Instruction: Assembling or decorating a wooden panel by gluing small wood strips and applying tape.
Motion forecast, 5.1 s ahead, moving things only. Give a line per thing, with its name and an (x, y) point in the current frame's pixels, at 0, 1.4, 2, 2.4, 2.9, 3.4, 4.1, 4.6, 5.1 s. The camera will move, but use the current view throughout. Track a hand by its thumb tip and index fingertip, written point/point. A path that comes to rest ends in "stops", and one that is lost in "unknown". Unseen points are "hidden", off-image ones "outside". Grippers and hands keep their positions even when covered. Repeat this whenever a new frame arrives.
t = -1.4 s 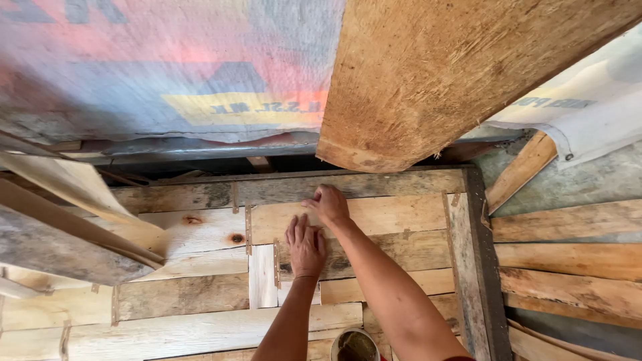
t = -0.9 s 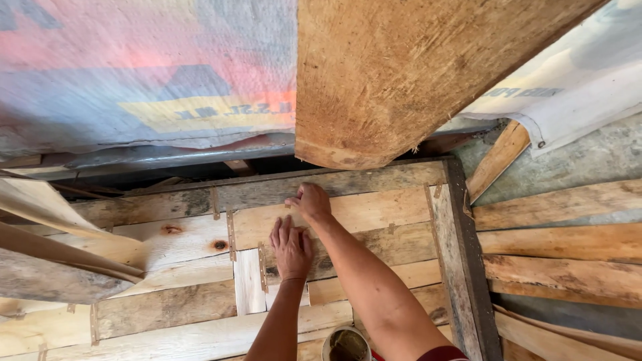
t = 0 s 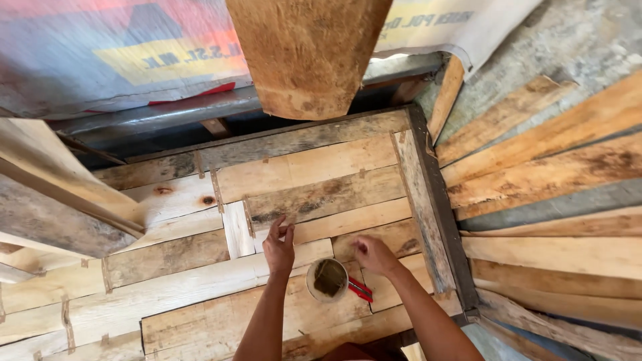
red utility knife: (359, 290) (373, 194) (380, 142) (379, 137) (371, 135) (372, 132) (374, 131) (375, 131) (380, 130)
left hand: (291, 226)/(286, 218) (339, 191)/(337, 188) (355, 150)/(353, 149) stops
right hand: (353, 252)/(350, 245) (387, 196)/(385, 194) (391, 136)/(386, 129) (390, 129)/(384, 124) (383, 125)/(376, 121) (383, 122)/(375, 120) (386, 121)/(376, 119) (388, 120)/(379, 119) (394, 119)/(385, 119)

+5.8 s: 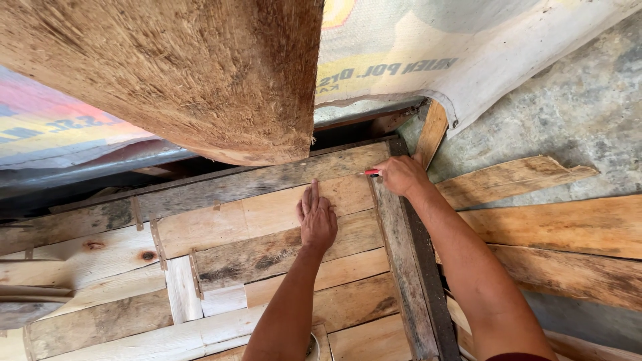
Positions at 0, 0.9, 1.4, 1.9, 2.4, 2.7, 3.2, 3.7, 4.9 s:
right hand: (386, 174)/(371, 173) (391, 172)/(378, 170) (383, 177)/(380, 173) (386, 176)/(385, 181) (388, 173)/(386, 175) (384, 177)/(379, 172) (388, 186)/(379, 174) (387, 182)/(379, 172) (392, 176)/(385, 176)

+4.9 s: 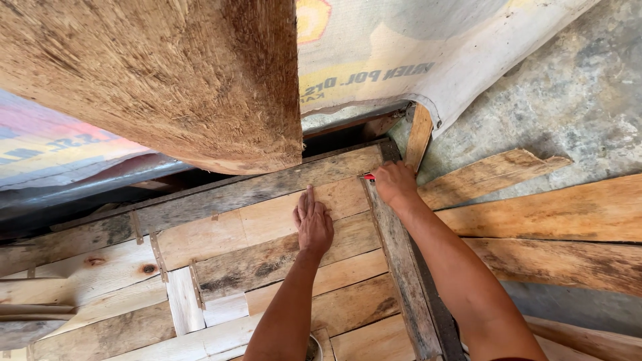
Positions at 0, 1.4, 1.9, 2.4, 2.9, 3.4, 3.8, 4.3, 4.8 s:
red utility knife: (369, 176) (353, 206) stops
right hand: (386, 180)/(380, 180) (358, 216)/(362, 200) (355, 180)/(347, 174) (350, 177)/(348, 175) (363, 170)/(358, 169) (360, 162)/(360, 162) (355, 165)/(355, 165) (362, 188)/(357, 166) (370, 185)/(358, 166)

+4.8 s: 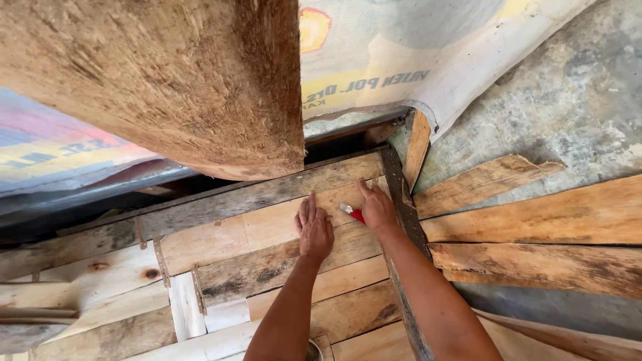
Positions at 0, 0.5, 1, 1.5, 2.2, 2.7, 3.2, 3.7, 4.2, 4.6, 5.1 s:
red utility knife: (356, 214) (369, 225) (372, 231) stops
small piece of brown tape: hidden hidden (321, 293) (322, 356) outside hidden hidden hidden hidden outside outside
left hand: (327, 218)/(326, 215) (325, 222)/(323, 217) (325, 294)/(320, 285) outside/(323, 359) outside outside outside outside outside outside outside/(266, 357)
right hand: (371, 196)/(360, 177) (356, 233)/(355, 230) (340, 307)/(338, 303) outside/(324, 350) outside outside outside/(310, 360) outside/(314, 354) outside/(316, 350) outside/(317, 351) outside

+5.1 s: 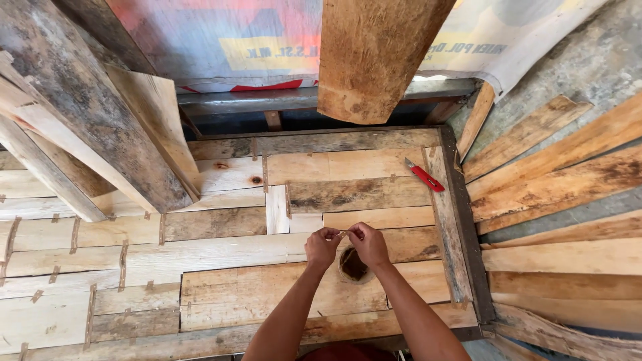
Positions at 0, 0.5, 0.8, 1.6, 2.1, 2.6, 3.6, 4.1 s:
small piece of brown tape: (343, 233) (348, 191) (343, 186) (330, 169) (329, 170) hidden hidden hidden
left hand: (341, 235)/(337, 234) (324, 196)/(319, 177) (325, 193)/(318, 175) (325, 193)/(319, 173) (324, 193)/(323, 173) stops
right hand: (348, 232)/(350, 232) (345, 192)/(348, 191) (341, 187)/(344, 185) (328, 171)/(333, 171) (329, 170)/(333, 169) (328, 171)/(332, 170) (328, 170)/(332, 166) (326, 167)/(336, 163)

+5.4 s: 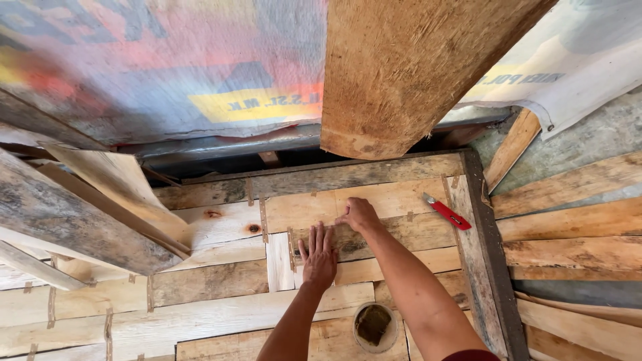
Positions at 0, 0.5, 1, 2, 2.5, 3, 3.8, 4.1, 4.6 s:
red utility knife: (448, 214) (448, 214) (448, 214) (448, 214) (448, 214) (430, 208) (308, 312) (306, 311) (304, 321)
left hand: (335, 249)/(329, 226) (333, 250)/(339, 228) (334, 247)/(328, 226) (333, 245)/(328, 226) (335, 247)/(329, 226) (348, 256)/(351, 250) (293, 326)/(296, 316) (280, 351)/(268, 321) (278, 358)/(268, 323)
right hand: (337, 222)/(350, 213) (334, 222)/(348, 213) (339, 217)/(347, 213) (334, 219)/(348, 211) (353, 212)/(359, 212) (433, 225)/(447, 205) (299, 328)/(310, 306) (299, 333)/(308, 313) (296, 351)/(309, 315)

